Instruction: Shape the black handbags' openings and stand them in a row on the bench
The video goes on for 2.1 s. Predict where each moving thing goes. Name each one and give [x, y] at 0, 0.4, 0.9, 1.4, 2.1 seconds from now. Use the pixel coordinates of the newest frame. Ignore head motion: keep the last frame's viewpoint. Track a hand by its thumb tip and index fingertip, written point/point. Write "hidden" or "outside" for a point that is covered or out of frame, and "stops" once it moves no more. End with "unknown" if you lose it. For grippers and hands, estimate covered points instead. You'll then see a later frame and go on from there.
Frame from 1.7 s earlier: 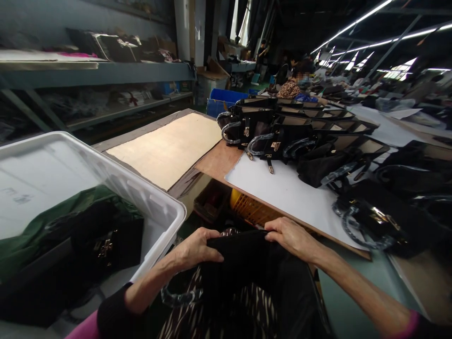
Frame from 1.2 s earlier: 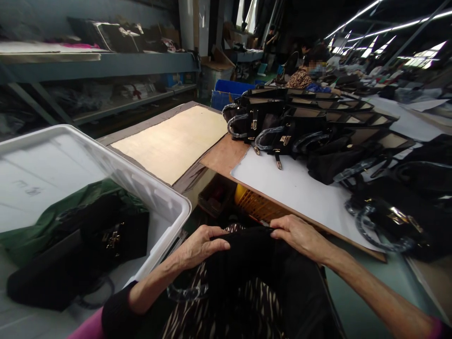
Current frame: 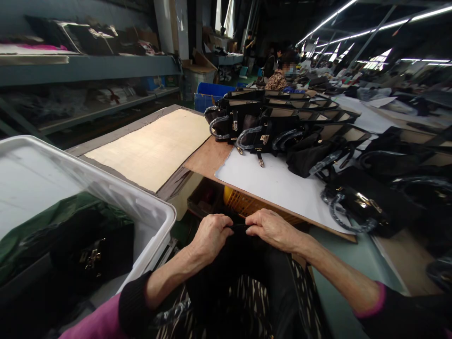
black handbag with wrapped handles: [237, 271] [234, 267] [226, 271] [224, 274] [218, 276]
left hand: [230, 230]/[233, 231] [228, 228]/[226, 234] [225, 224]/[220, 236] [205, 247]/[202, 255] [207, 241]/[203, 244]
right hand: [249, 231]/[258, 237] [242, 229]/[249, 236] [228, 227]/[232, 233] [228, 225]/[235, 232] [218, 228]/[224, 235]

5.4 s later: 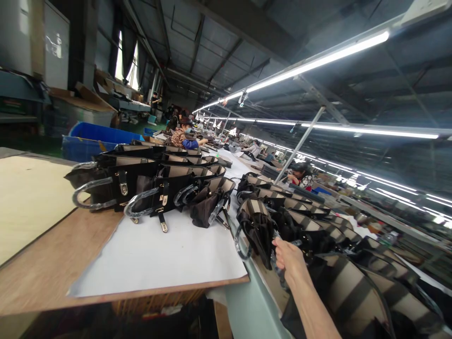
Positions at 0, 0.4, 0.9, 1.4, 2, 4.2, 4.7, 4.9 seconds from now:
black handbag with gold clasp: [258, 229] [261, 232] [267, 225] [262, 227] stops
black handbag with loose lining: [210, 202] [210, 202] [210, 202] [210, 202] [216, 212] [201, 248] [198, 257] [163, 328]

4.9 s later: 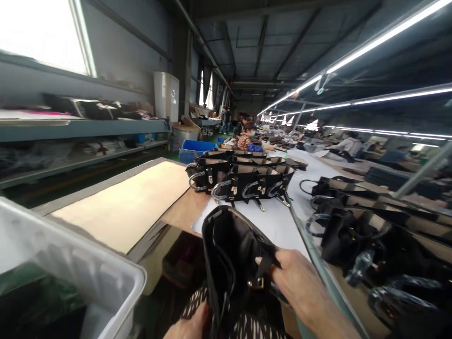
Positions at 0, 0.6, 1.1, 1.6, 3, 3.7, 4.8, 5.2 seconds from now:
black handbag with loose lining: [237, 268] [207, 314] [210, 322] [204, 328] [205, 330] [200, 328] [202, 319] [201, 318]
right hand: [265, 258]/[268, 269] [247, 304]/[247, 321] [245, 307]/[245, 323] [240, 323]/[245, 330] [231, 326]/[232, 335] [225, 319]/[230, 338] [225, 296]/[225, 296] [227, 291]/[226, 296]

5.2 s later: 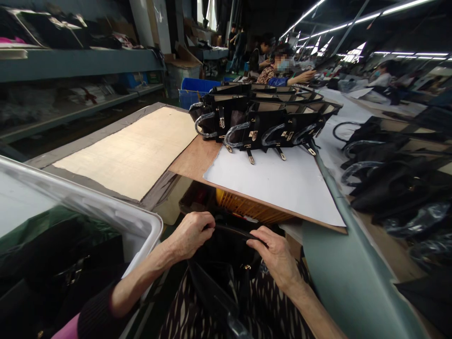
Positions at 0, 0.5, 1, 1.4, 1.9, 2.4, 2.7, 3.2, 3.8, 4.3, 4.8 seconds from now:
black handbag with loose lining: [225, 266] [222, 265] [223, 265] [222, 264] [219, 265] [218, 266] [217, 266] [231, 272] [234, 284] [233, 279] [219, 288]
left hand: [209, 229]/[213, 234] [210, 226]/[212, 230] [212, 227]/[215, 230] [212, 228]/[214, 231] [210, 227]/[213, 230] [210, 227]/[212, 230] [208, 227]/[211, 230] [221, 247]/[223, 209] [221, 233]/[234, 232] [222, 237]/[230, 237] [223, 251]/[218, 232]
right hand: [249, 239]/[248, 242] [244, 240]/[244, 231] [246, 231]/[245, 235] [243, 229]/[244, 231] [236, 226]/[240, 232] [226, 224]/[229, 229] [224, 224]/[226, 229] [229, 226]/[233, 236] [245, 242]/[254, 253] [236, 243]/[247, 252] [226, 234]/[224, 240]

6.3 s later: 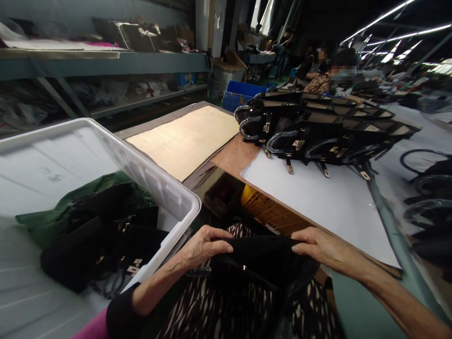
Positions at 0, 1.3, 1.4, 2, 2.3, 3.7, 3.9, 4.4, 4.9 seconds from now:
black handbag with loose lining: [263, 268] [273, 278] [274, 278] [270, 275] [269, 273] [269, 266] stops
left hand: [233, 248]/[236, 246] [246, 241]/[258, 235] [252, 242]/[258, 235] [271, 240]/[270, 239] [267, 241]/[266, 240] [257, 231]/[263, 230] [260, 229]/[267, 229] [264, 227]/[268, 232] [266, 232]/[271, 241]
right hand: [296, 250]/[299, 257] [303, 257]/[308, 264] [302, 257]/[309, 263] [298, 253]/[311, 260] [295, 250]/[305, 257] [288, 242]/[299, 249] [287, 241]/[298, 248] [287, 241]/[300, 246] [287, 241]/[293, 248]

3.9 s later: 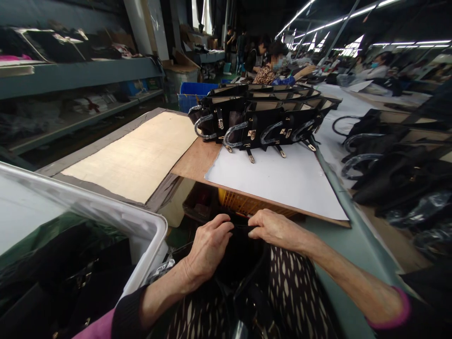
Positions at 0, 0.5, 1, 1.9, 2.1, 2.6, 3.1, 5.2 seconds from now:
black handbag with loose lining: [240, 268] [242, 266] [244, 268] [240, 265] [238, 265] [227, 266] [223, 265] [224, 271]
left hand: [228, 232]/[235, 230] [231, 228]/[237, 231] [234, 232]/[241, 240] [232, 231]/[236, 234] [231, 230]/[237, 226] [221, 236]/[223, 234] [217, 237]/[218, 239] [181, 255]/[196, 243]
right hand: [253, 235]/[264, 239] [254, 235]/[265, 236] [254, 235]/[261, 240] [247, 237]/[244, 233] [243, 230]/[242, 233] [240, 231]/[243, 233] [232, 230]/[240, 238] unknown

